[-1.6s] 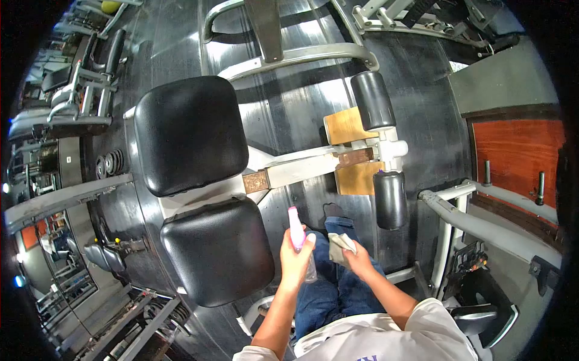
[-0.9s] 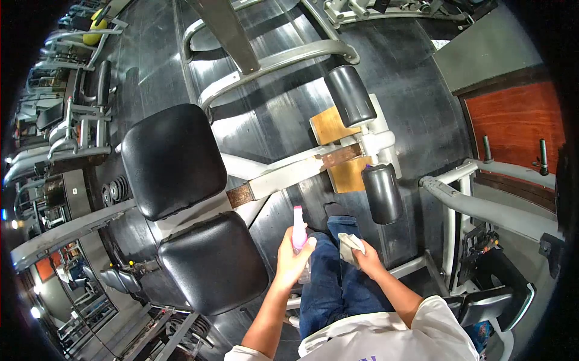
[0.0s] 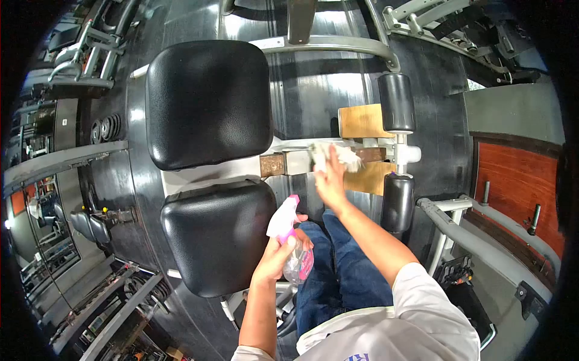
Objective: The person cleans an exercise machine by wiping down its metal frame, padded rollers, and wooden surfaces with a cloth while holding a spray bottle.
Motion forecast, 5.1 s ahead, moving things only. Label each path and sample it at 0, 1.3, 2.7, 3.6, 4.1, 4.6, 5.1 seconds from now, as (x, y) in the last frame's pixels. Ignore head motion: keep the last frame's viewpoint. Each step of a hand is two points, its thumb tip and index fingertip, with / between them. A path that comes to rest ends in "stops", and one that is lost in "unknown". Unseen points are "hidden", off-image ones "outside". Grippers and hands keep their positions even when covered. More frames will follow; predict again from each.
clear spray bottle with pink and white nozzle: (293, 245) (295, 245) (268, 263) (263, 264) (266, 262) (270, 261) (274, 258)
off-white cleaning cloth: (333, 157) (362, 156) (285, 170) (297, 171) (290, 147) (356, 155) (311, 199)
left hand: (294, 235)/(303, 215) (298, 234)/(309, 214) (258, 258)/(283, 233) (264, 257)/(287, 232) (265, 252)/(287, 231) stops
right hand: (317, 168)/(319, 150) (358, 160)/(354, 162) (288, 188)/(280, 173) (308, 194)/(293, 183) (283, 162)/(276, 145) (356, 167)/(357, 153) (324, 195)/(322, 188)

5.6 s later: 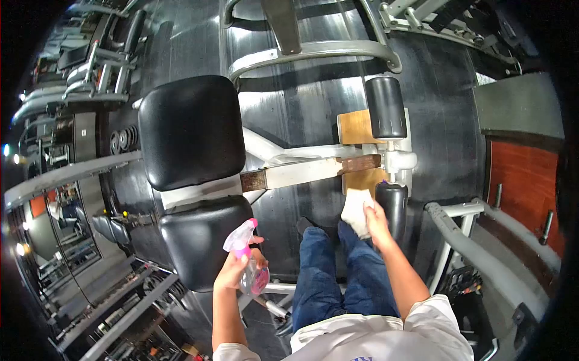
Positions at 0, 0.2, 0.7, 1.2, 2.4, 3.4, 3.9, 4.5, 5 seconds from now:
clear spray bottle with pink and white nozzle: (248, 262) (293, 244) (304, 219) (315, 213) (332, 203) (308, 222) (292, 224) (305, 240) (335, 260)
off-white cleaning cloth: (356, 211) (371, 178) (339, 168) (356, 174) (348, 134) (325, 146) (294, 157) (261, 170) (354, 180)
left hand: (247, 255)/(261, 235) (304, 244)/(298, 228) (318, 221)/(304, 211) (321, 209)/(311, 199) (339, 198)/(330, 188) (317, 221)/(309, 208) (298, 219)/(292, 208) (313, 236)/(306, 225) (344, 257)/(335, 245)
right hand: (365, 202)/(359, 198) (378, 166)/(373, 162) (342, 162)/(339, 153) (358, 168)/(357, 164) (349, 133)/(350, 128) (323, 152)/(323, 147) (302, 162)/(302, 159) (260, 177)/(261, 170) (358, 179)/(358, 170)

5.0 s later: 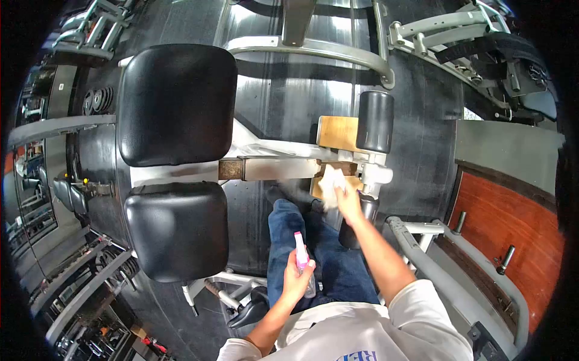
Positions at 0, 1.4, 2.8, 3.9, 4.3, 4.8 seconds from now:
clear spray bottle with pink and white nozzle: (303, 262) (252, 301) (290, 260) (251, 269) (254, 270) (260, 271)
off-white cleaning cloth: (330, 185) (301, 178) (328, 213) (255, 175) (235, 167) (237, 182)
left hand: (313, 260)/(304, 246) (262, 302)/(253, 287) (306, 260)/(293, 242) (262, 276)/(255, 254) (264, 278)/(257, 256) (271, 278)/(263, 257)
right hand: (336, 184)/(336, 176) (312, 171)/(318, 168) (330, 209)/(334, 201) (266, 193)/(262, 175) (236, 178)/(239, 166) (248, 192)/(243, 181)

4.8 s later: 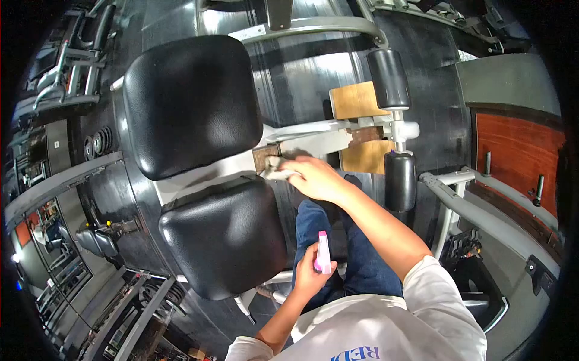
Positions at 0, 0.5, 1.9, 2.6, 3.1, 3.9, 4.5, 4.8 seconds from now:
clear spray bottle with pink and white nozzle: (322, 257) (319, 254) (308, 248) (348, 229) (345, 228) (334, 235) (336, 233) (338, 232)
off-white cleaning cloth: (277, 169) (290, 154) (355, 134) (359, 137) (366, 142) (368, 123) (361, 140) (379, 131)
left hand: (336, 261)/(321, 241) (330, 257)/(318, 240) (318, 253)/(309, 235) (359, 233)/(350, 217) (356, 232)/(348, 215) (346, 239)/(335, 225) (348, 239)/(337, 223) (350, 237)/(339, 221)
right hand: (293, 175)/(283, 166) (307, 170)/(300, 152) (356, 153)/(355, 134) (366, 148)/(363, 129) (365, 148)/(372, 134) (371, 134)/(376, 118) (361, 150)/(370, 135) (374, 134)/(382, 128)

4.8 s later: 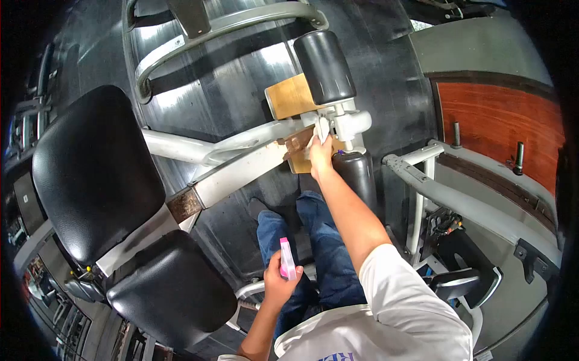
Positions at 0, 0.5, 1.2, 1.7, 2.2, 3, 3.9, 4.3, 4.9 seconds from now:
clear spray bottle with pink and white nozzle: (287, 262) (294, 264) (278, 278) (281, 282) (295, 272) (290, 259) (291, 282) (338, 255) (359, 250)
off-white cleaning cloth: (322, 129) (314, 133) (312, 151) (303, 130) (285, 126) (274, 144) (335, 269) (383, 266) (386, 267)
left hand: (301, 265)/(286, 250) (307, 268)/(291, 252) (291, 283)/(274, 266) (291, 286)/(274, 268) (306, 277)/(290, 257) (306, 263)/(288, 246) (302, 282)/(297, 268) (352, 254)/(338, 238) (374, 246)/(359, 239)
right hand: (316, 134)/(326, 125) (310, 146)/(320, 128) (306, 144)/(308, 136) (314, 126)/(307, 119) (293, 126)/(294, 122) (283, 153)/(282, 142) (340, 266)/(335, 259) (388, 265)/(387, 260) (391, 268)/(390, 264)

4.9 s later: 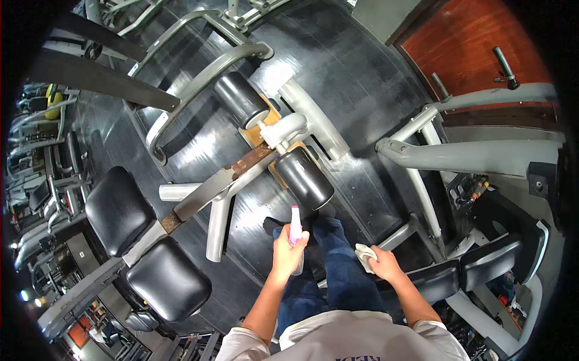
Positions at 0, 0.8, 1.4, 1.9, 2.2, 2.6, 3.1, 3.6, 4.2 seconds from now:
clear spray bottle with pink and white nozzle: (296, 237) (297, 255) (289, 262) (291, 263) (291, 259) (280, 238) (282, 238) (279, 230) (276, 210)
off-white cleaning cloth: (365, 256) (350, 251) (286, 160) (314, 199) (339, 227) (302, 166) (321, 200) (309, 163) (310, 149)
left hand: (307, 231)/(300, 228) (308, 256)/(297, 245) (300, 262)/(288, 250) (302, 266)/(290, 252) (301, 263)/(289, 249) (292, 241)/(278, 228) (293, 241)/(280, 228) (292, 230)/(281, 219) (287, 208)/(278, 196)
right hand: (369, 256)/(371, 252) (354, 246)/(354, 241) (289, 182)/(274, 165) (324, 218)/(306, 206) (350, 223)/(349, 214) (312, 180)/(310, 162) (332, 218)/(320, 204) (303, 182)/(304, 163) (315, 159)/(315, 150)

